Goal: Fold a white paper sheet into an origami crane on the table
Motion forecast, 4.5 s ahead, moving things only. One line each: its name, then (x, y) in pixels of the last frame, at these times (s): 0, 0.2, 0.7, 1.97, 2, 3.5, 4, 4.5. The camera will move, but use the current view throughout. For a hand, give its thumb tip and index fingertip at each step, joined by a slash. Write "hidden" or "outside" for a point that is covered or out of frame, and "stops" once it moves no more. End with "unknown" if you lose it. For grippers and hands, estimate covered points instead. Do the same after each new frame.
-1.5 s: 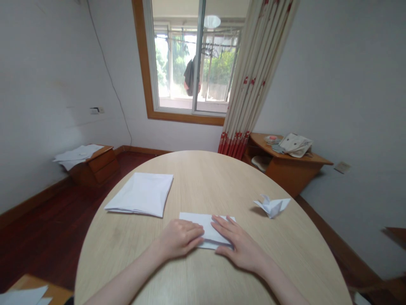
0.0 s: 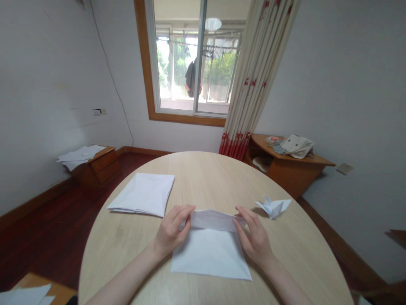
white paper sheet: (212, 243) (212, 242) (208, 235) (207, 243) (207, 243) (207, 233) (207, 235) (206, 238)
left hand: (187, 218)/(196, 208) (187, 216)/(199, 206) (192, 221)/(202, 210) (195, 225)/(199, 224) (196, 226)/(199, 224) (193, 227)/(197, 202) (190, 223)/(197, 197) (188, 216)/(191, 193)
right hand: (238, 222)/(237, 206) (237, 221)/(232, 205) (223, 230)/(214, 218) (221, 233)/(218, 217) (221, 233)/(217, 217) (222, 224)/(221, 202) (225, 220)/(225, 202) (231, 221)/(220, 208)

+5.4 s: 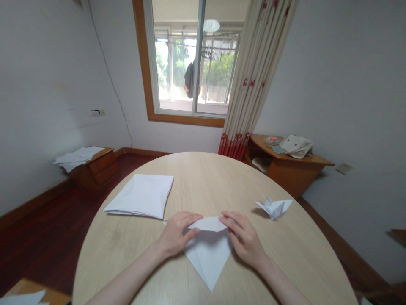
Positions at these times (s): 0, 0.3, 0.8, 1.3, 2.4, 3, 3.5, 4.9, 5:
white paper sheet: (209, 244) (209, 244) (207, 248) (207, 253) (207, 255) (208, 246) (208, 246) (199, 258) (199, 259)
left hand: (201, 229)/(205, 220) (195, 228)/(205, 223) (199, 222)/(204, 222) (199, 230)/(207, 228) (199, 242)/(206, 243) (199, 239)/(205, 224) (198, 239)/(205, 224) (202, 230)/(201, 232) (201, 229)/(200, 232)
right hand: (232, 228)/(219, 220) (232, 230)/(220, 218) (221, 232)/(213, 224) (215, 242)/(208, 230) (215, 242)/(205, 239) (216, 238)/(205, 228) (217, 239)/(205, 228) (221, 234)/(223, 235) (222, 232)/(224, 233)

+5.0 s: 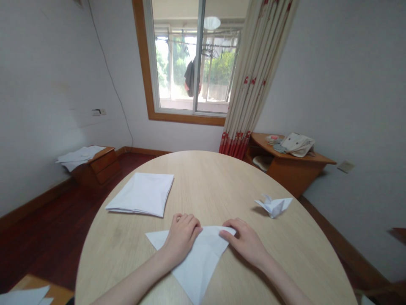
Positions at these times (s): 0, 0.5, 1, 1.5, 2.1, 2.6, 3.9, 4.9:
white paper sheet: (199, 256) (198, 255) (198, 256) (202, 265) (204, 262) (208, 257) (211, 238) (208, 235)
left hand: (200, 227)/(199, 230) (199, 225)/(198, 230) (200, 228)/(199, 232) (206, 236)/(205, 242) (203, 233)/(198, 241) (194, 228)/(190, 234) (176, 212)/(179, 217) (193, 234)/(194, 212)
right hand: (222, 230)/(223, 231) (225, 227)/(227, 232) (225, 230)/(226, 234) (216, 237)/(216, 244) (221, 234)/(223, 241) (227, 228)/(230, 236) (242, 217)/(245, 225) (226, 236)/(223, 220)

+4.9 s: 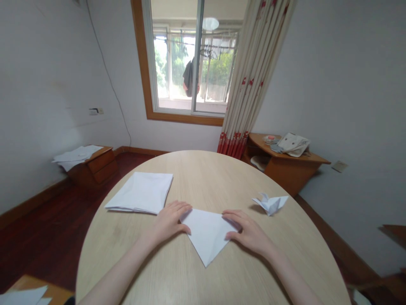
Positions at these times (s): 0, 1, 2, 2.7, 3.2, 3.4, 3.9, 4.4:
left hand: (192, 231)/(194, 210) (195, 244)/(196, 210) (187, 212)/(192, 204) (182, 213)/(190, 199) (180, 213)/(189, 198) (179, 213)/(188, 198) (176, 211)/(187, 197) (186, 216)/(195, 209)
right hand: (224, 233)/(222, 218) (221, 251)/(215, 217) (230, 216)/(222, 210) (233, 216)/(225, 205) (235, 216)/(227, 204) (236, 216)/(228, 202) (235, 215)/(229, 201) (234, 218)/(226, 214)

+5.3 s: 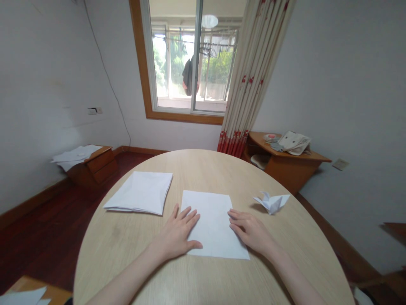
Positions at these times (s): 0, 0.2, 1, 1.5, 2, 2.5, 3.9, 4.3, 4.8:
white paper sheet: (210, 223) (211, 221) (206, 217) (203, 216) (204, 215) (204, 216) (209, 212) (210, 211) (213, 214)
left hand: (203, 247)/(203, 216) (198, 238)/(203, 217) (197, 229)/(199, 223) (207, 245)/(204, 226) (208, 257)/(203, 226) (206, 252)/(203, 237) (194, 228)/(201, 228) (200, 229)/(201, 230) (200, 229)/(198, 227)
right hand: (231, 225)/(225, 224) (231, 224)/(224, 222) (228, 226)/(219, 225) (223, 236)/(214, 234) (222, 239)/(213, 239) (222, 240)/(213, 238) (225, 243)/(215, 239) (224, 228)/(225, 235) (230, 218)/(230, 218)

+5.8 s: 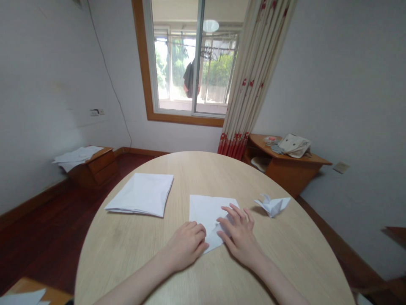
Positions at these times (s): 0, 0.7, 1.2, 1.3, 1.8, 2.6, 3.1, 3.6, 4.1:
white paper sheet: (210, 219) (206, 222) (206, 221) (205, 221) (206, 222) (201, 219) stops
left hand: (207, 243)/(204, 246) (208, 254)/(216, 241) (210, 256)/(217, 240) (209, 257)/(216, 240) (210, 257)/(216, 237) (204, 240)/(211, 231) (201, 236)/(211, 230) stops
right hand: (221, 228)/(218, 222) (219, 224)/(217, 227) (218, 224)/(217, 228) (218, 224)/(217, 227) (217, 224)/(216, 227) (223, 220)/(218, 207) (220, 223)/(221, 227) (218, 230)/(219, 235) (220, 243)/(219, 251)

